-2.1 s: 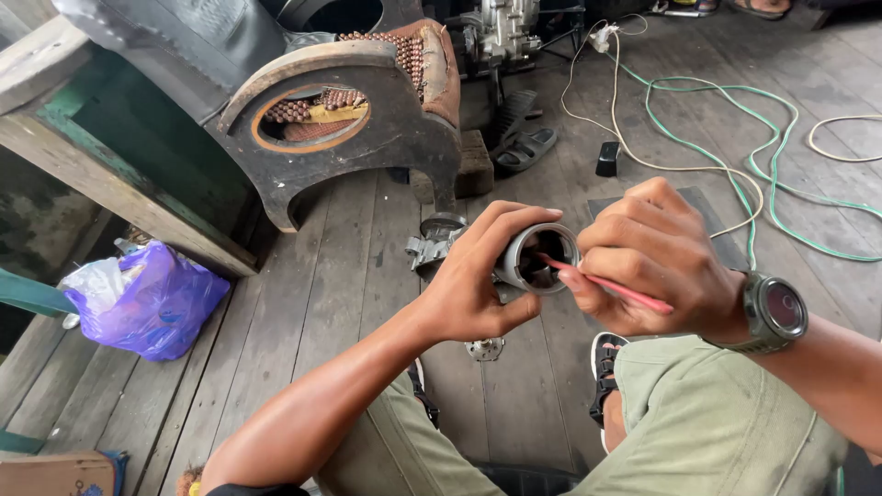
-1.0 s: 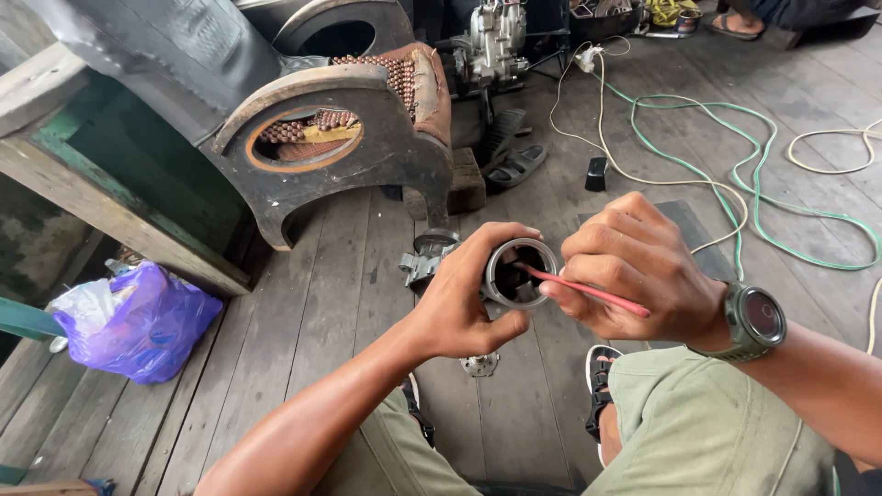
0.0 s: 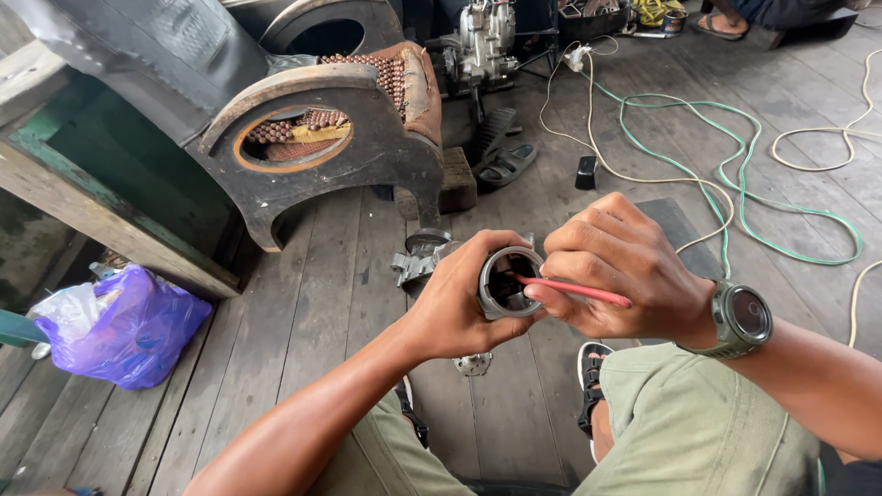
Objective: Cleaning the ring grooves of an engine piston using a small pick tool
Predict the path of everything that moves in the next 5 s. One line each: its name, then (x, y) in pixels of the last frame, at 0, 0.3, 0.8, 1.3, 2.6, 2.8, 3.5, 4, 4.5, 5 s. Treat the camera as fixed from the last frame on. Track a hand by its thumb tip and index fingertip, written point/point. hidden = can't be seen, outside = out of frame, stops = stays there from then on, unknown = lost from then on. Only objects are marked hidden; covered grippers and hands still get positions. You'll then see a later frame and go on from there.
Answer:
right hand: (533, 288)/(546, 273) (532, 289)/(545, 272) (539, 295)/(553, 281) (540, 294)/(555, 279) (539, 291)/(554, 279) (548, 294)/(567, 286) (554, 293)/(566, 280) (543, 292)/(561, 269) (548, 299)/(551, 277) (548, 301)/(552, 281)

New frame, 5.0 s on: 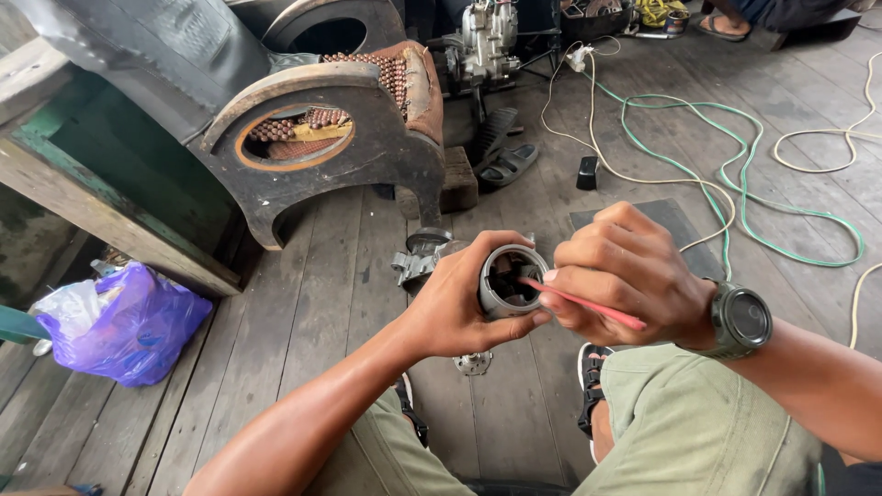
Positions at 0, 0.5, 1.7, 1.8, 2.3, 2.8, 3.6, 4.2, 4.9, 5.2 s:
red toothbrush: (582, 302) (584, 299) (576, 298) (585, 297) (594, 292) (593, 294) (598, 310) (607, 304) stops
left hand: (545, 318)/(526, 250) (546, 319)/(527, 248) (544, 319)/(526, 246) (545, 317)/(527, 245) (552, 328)/(532, 250) (553, 335)/(538, 253) (549, 333)/(540, 257) (549, 338)/(542, 261) stops
right hand: (550, 300)/(554, 280) (554, 298)/(556, 279) (546, 299)/(544, 278) (554, 296)/(559, 276) (565, 295)/(570, 270) (562, 296)/(563, 264) (567, 307)/(571, 285) (576, 301)/(580, 276) (567, 299)/(564, 276) (573, 298)/(573, 273)

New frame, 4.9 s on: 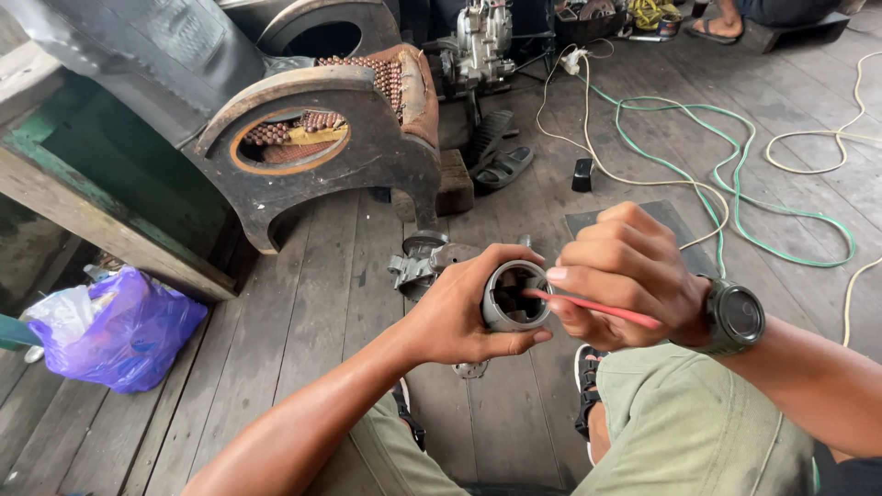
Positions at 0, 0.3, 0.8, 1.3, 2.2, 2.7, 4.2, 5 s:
right hand: (562, 302)/(559, 278) (568, 300)/(567, 275) (568, 301)/(565, 273) (548, 301)/(543, 265) (555, 303)/(551, 269) (556, 300)/(557, 264) (553, 301)/(549, 265) (562, 301)/(562, 269)

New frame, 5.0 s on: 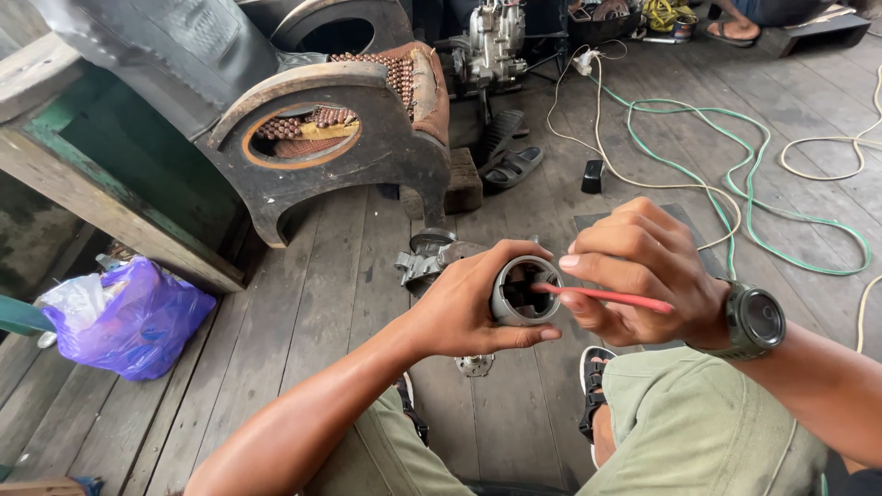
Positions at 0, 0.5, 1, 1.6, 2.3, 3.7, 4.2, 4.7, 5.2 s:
silver engine piston: (526, 291) (527, 292) (526, 291) (527, 291) (527, 290) (491, 244) (484, 239) (494, 252) (495, 253)
red toothbrush: (599, 295) (587, 292) (590, 294) (587, 293) (604, 290) (595, 210) (578, 177) (555, 234) (568, 243)
left hand: (553, 340)/(543, 257) (553, 340)/(542, 256) (554, 339)/(540, 255) (553, 339)/(541, 254) (554, 338)/(544, 254) (520, 274)/(489, 200) (487, 242)/(490, 191) (467, 234)/(491, 196) (467, 237)/(512, 202)
right hand: (573, 299)/(574, 266) (555, 296)/(554, 264) (559, 298)/(556, 264) (556, 296)/(553, 263) (576, 290)/(579, 260) (600, 237)/(586, 215) (587, 227)/(570, 195) (569, 238)/(564, 220) (580, 242)/(581, 226)

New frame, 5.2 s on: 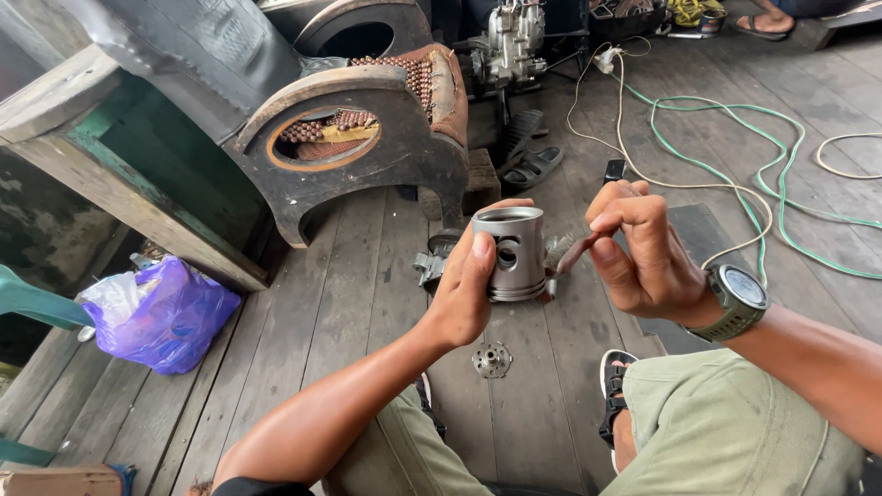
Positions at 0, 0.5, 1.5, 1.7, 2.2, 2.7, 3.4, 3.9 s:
silver engine piston: (511, 254) (516, 259) (526, 268) stops
left hand: (484, 237)/(530, 203) (482, 238)/(540, 211) (497, 246)/(538, 215) (503, 249)/(541, 216) (504, 256)/(540, 214) (509, 257)/(538, 215) (511, 254)/(542, 213) (503, 250)/(538, 214)
right hand: (597, 242)/(598, 226) (588, 253)/(592, 239) (587, 244)/(597, 231) (582, 263)/(593, 243) (584, 257)/(598, 237) (572, 271)/(591, 244) (570, 268)/(589, 241) (572, 262)/(587, 235)

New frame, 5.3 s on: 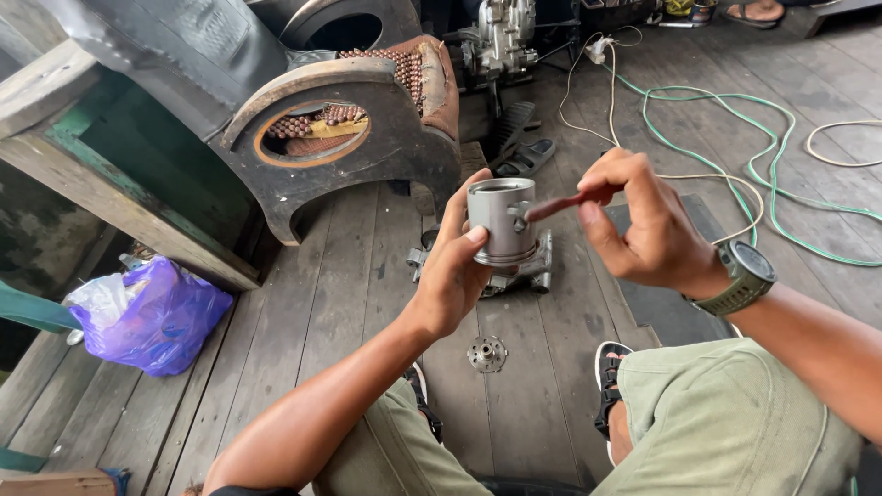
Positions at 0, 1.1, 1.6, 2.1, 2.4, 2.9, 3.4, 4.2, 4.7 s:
red toothbrush: (573, 201) (565, 228) (560, 228) (569, 205) (563, 206) (544, 246) (545, 222) (545, 248) (553, 236)
left hand: (477, 233)/(484, 173) (499, 239)/(489, 174) (479, 231)/(498, 180) (492, 235)/(499, 178) (488, 230)/(498, 180) (496, 232)/(499, 183) (472, 207)/(499, 177) (469, 211)/(501, 182) (477, 206)/(508, 186)
right hand: (582, 203)/(582, 188) (581, 221)/(577, 213) (579, 213)/(569, 218) (589, 197)/(585, 194) (583, 200)/(581, 192) (556, 244)/(546, 233) (563, 217)/(557, 207) (563, 247)/(544, 236) (572, 237)/(554, 225)

